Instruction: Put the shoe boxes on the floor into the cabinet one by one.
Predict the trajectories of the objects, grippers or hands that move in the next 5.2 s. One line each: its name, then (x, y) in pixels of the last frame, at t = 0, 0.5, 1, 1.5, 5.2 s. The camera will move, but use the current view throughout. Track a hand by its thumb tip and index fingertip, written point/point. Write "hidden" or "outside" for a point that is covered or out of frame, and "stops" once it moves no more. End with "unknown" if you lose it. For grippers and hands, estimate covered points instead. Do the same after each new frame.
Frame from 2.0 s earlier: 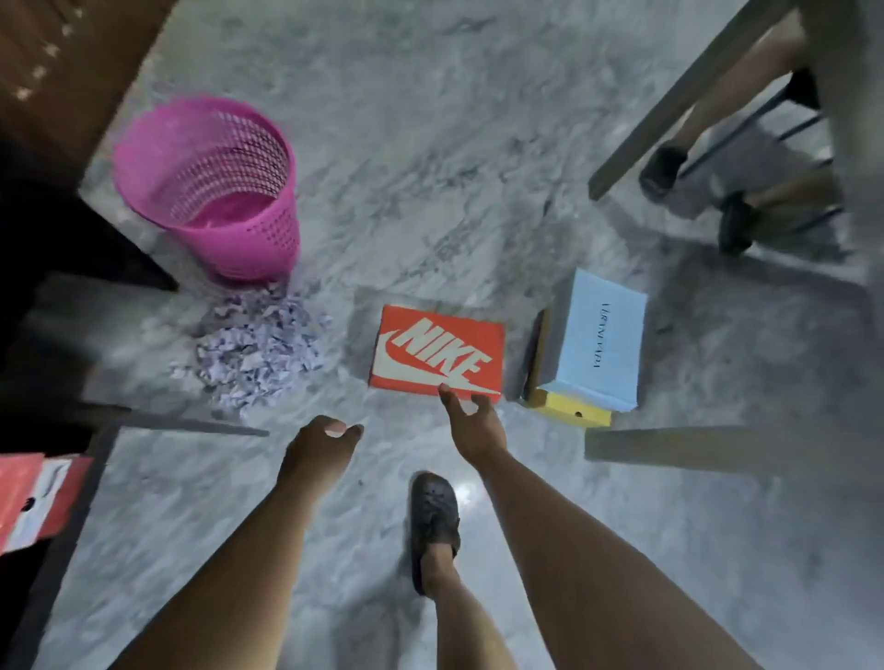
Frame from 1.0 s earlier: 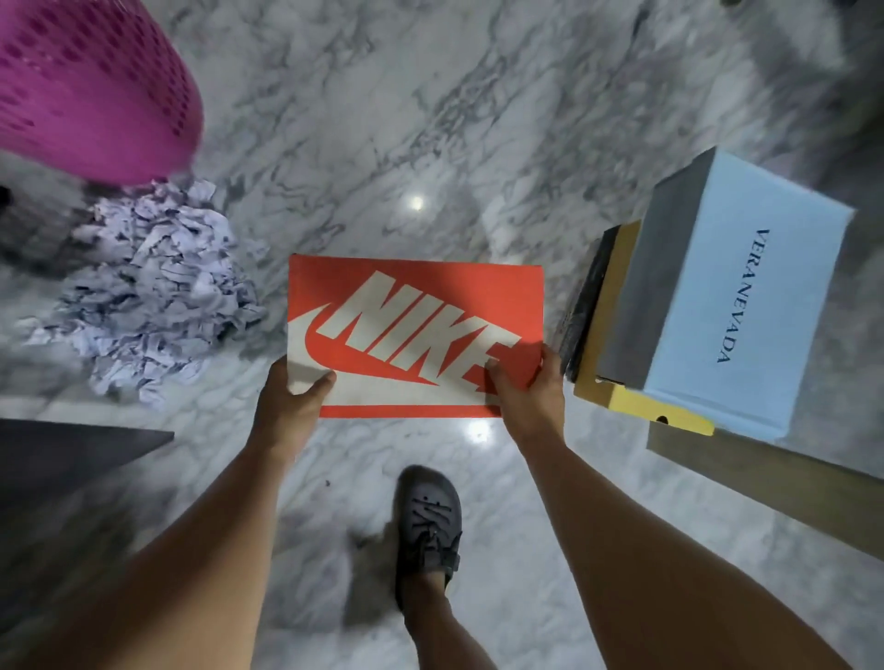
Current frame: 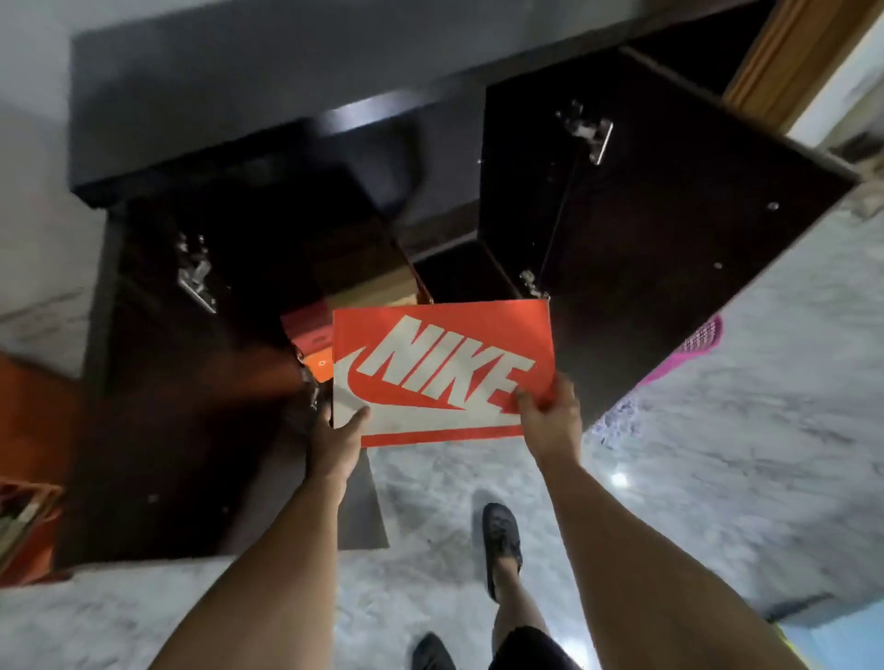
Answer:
red Nike shoe box: (443, 372) (349, 276) (325, 263) (322, 254) (322, 254)
light blue Veranevada shoe box: (883, 655) (883, 655) (883, 655) (883, 655) (461, 273)
left hand: (373, 405)/(351, 395) (297, 306)/(274, 322) (280, 284)/(282, 299) (472, 332)/(468, 348) (464, 302)/(447, 305)
right hand: (518, 391)/(543, 376) (412, 264)/(432, 241) (386, 232)/(402, 234) (538, 333)/(560, 337) (495, 293)/(518, 276)

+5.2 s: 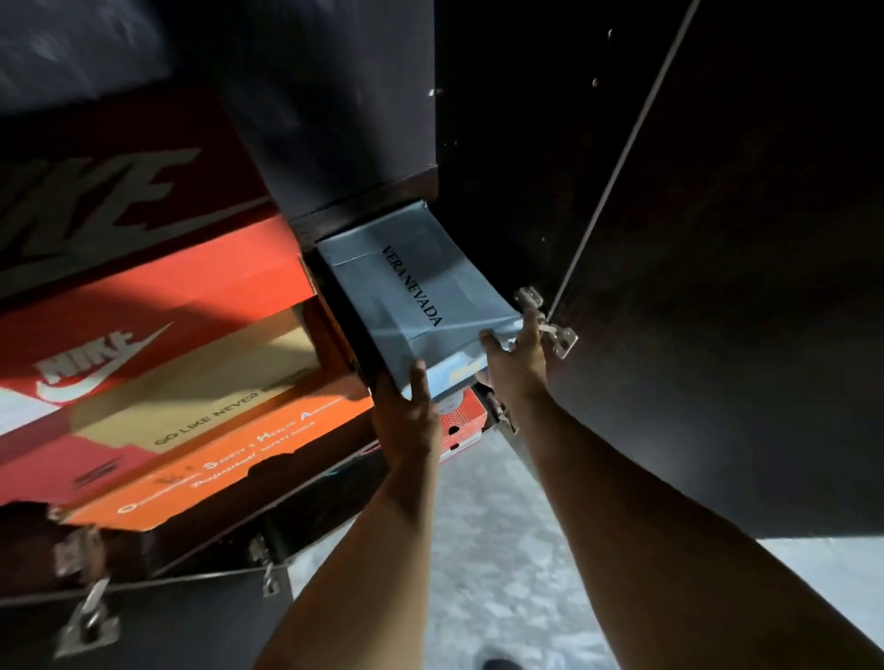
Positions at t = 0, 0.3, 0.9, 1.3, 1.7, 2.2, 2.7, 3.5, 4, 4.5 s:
light blue Veranevada shoe box: (414, 297) (459, 376) stops
yellow Lace Lynelle shoe box: outside outside outside outside outside outside (520, 600) (413, 255) (391, 259) hidden
left hand: (419, 357)/(391, 359) (473, 478)/(464, 498) outside outside outside outside outside (434, 314)/(368, 289) unknown
right hand: (478, 335)/(516, 300) (548, 460)/(574, 440) outside outside outside outside outside (504, 289)/(514, 254) (520, 317)/(533, 275) outside

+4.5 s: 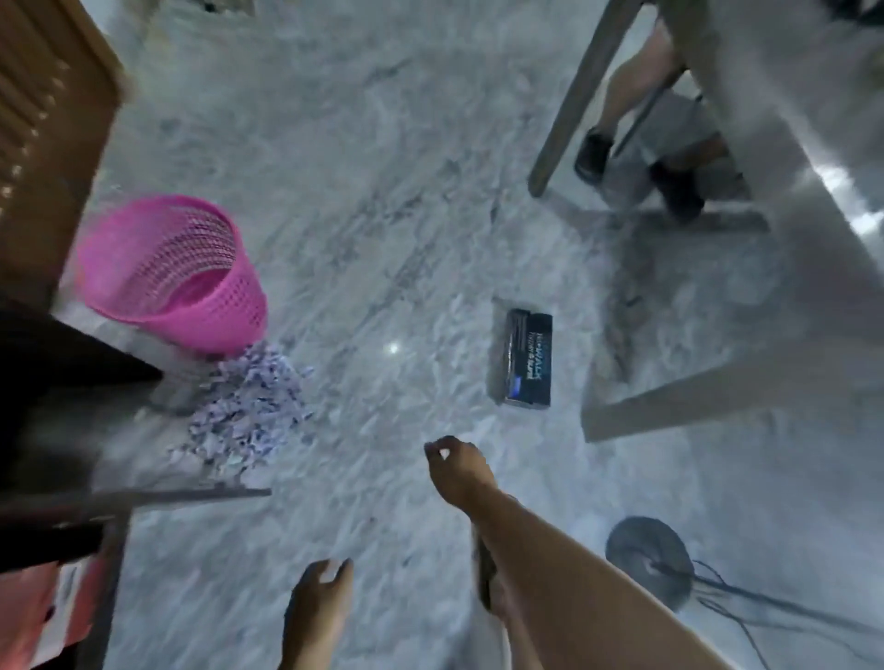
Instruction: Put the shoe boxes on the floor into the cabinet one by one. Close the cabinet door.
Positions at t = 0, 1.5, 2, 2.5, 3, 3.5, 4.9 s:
black Skechers shoe box: (528, 358) (465, 390) outside hidden outside hidden hidden
left hand: (354, 561)/(342, 570) (461, 445)/(451, 427) outside unknown
right hand: (426, 445)/(432, 451) (492, 434)/(492, 395) outside outside outside unknown

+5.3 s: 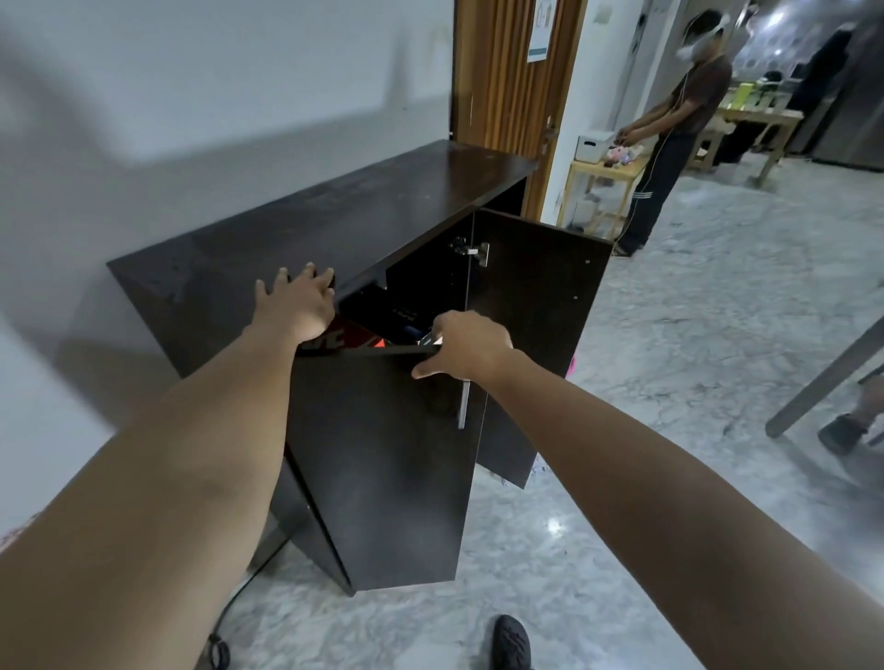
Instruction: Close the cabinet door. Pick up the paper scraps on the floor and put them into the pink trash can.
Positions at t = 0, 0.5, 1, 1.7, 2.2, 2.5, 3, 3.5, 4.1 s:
dark cabinet door: (387, 463) (384, 445) (355, 440) (368, 425) (368, 425) (368, 425) (368, 425) (368, 425) hidden
dark cabinet door: (536, 318) (536, 318) (536, 318) (525, 333) (484, 343) (446, 343) (435, 330) (448, 280) (448, 280)
left hand: (326, 288)/(327, 268) (329, 287)/(327, 268) (343, 287)/(330, 265) (423, 234)/(423, 214) (424, 229)/(423, 217) (422, 229)/(422, 218) (422, 227)/(424, 217) (533, 259)/(531, 253) (561, 402)/(552, 399)
right hand: (417, 374)/(440, 336) (400, 335)/(454, 335) (359, 306)/(396, 304) (552, 232)/(571, 225) (511, 277)/(507, 290) (443, 287)/(439, 289) (421, 275)/(414, 273) (553, 310)/(565, 304) (596, 395)/(601, 397)

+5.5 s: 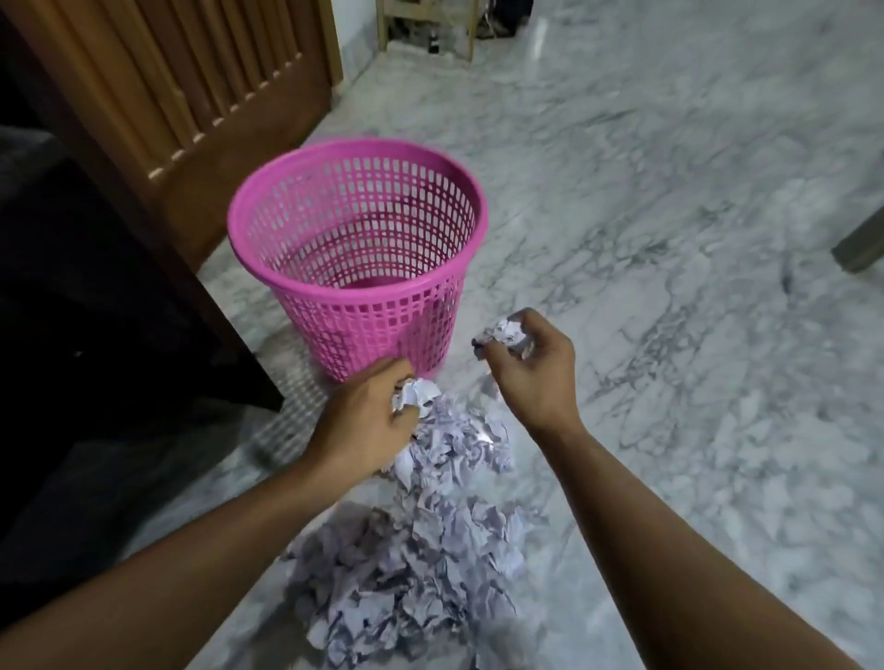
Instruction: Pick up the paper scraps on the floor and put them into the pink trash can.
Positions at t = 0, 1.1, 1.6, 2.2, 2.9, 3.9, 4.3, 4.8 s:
handful of paper scraps: hidden (402, 441) (398, 429) (408, 410) hidden hidden hidden hidden
handful of paper scraps: (467, 439) (467, 439) (431, 425) (480, 374) hidden hidden hidden hidden
handful of paper scraps: (387, 546) (387, 546) (387, 546) (387, 546) (387, 546) (387, 546) (387, 530) (390, 525)
handful of paper scraps: (456, 525) (456, 525) (456, 525) (456, 525) (456, 525) (456, 525) (428, 510) (447, 470)
left hand: (408, 408)/(411, 397) (388, 447)/(394, 426) (399, 464)/(408, 417) (411, 416)/(410, 409) (348, 223)/(342, 207) (410, 462)/(413, 438) (424, 567)/(396, 484) (381, 525)/(389, 524)
right hand: (484, 343)/(499, 350) (504, 356)/(493, 353) (426, 457)/(432, 413) (467, 372)/(472, 379) (409, 178)/(406, 146) (436, 432)/(432, 436) (420, 547)/(424, 488) (446, 490)/(460, 473)

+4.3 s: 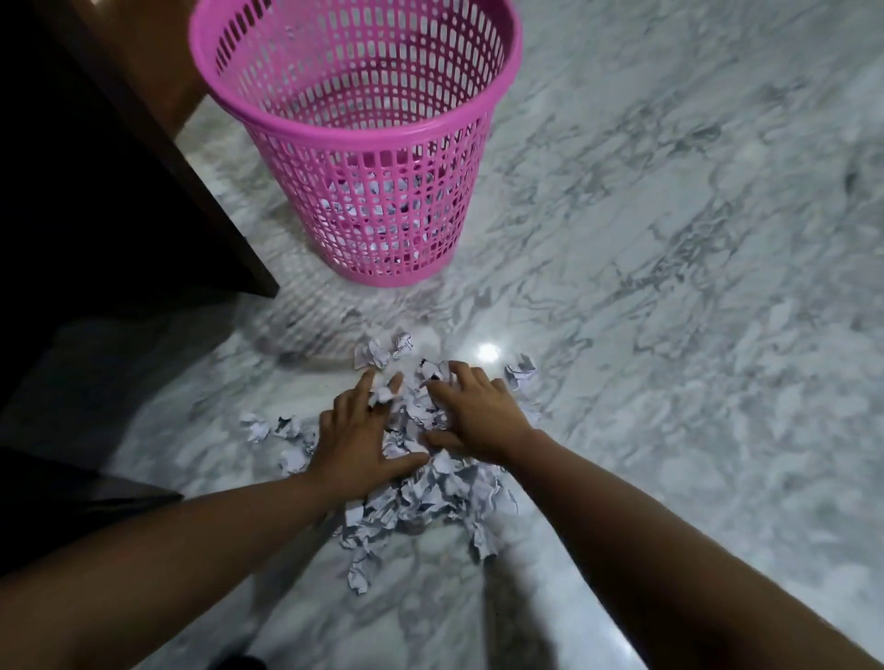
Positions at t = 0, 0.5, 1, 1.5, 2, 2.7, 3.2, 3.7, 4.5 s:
handful of paper scraps: (391, 421) (394, 417) outside hidden hidden hidden hidden hidden hidden
handful of paper scraps: (432, 403) (454, 364) outside hidden hidden hidden hidden hidden hidden
handful of paper scraps: (380, 508) (380, 508) (380, 508) (380, 508) (380, 508) (414, 422) (419, 416) (392, 155) hidden
handful of paper scraps: (463, 490) (463, 490) (463, 490) (463, 490) (463, 490) (461, 421) (491, 380) (495, 47) hidden
left hand: (428, 455)/(400, 377) (384, 415)/(392, 415) outside (339, 42)/(355, 40) (347, 564)/(315, 430) (403, 454)/(419, 408) (443, 451)/(424, 404) (415, 132)/(390, 146) (377, 192)/(373, 198)
right hand: (423, 437)/(429, 383) (452, 385)/(467, 369) outside outside (480, 512)/(523, 399) (484, 437)/(471, 411) (494, 394)/(514, 396) (487, 85)/(520, 81) (570, 89)/(558, 65)

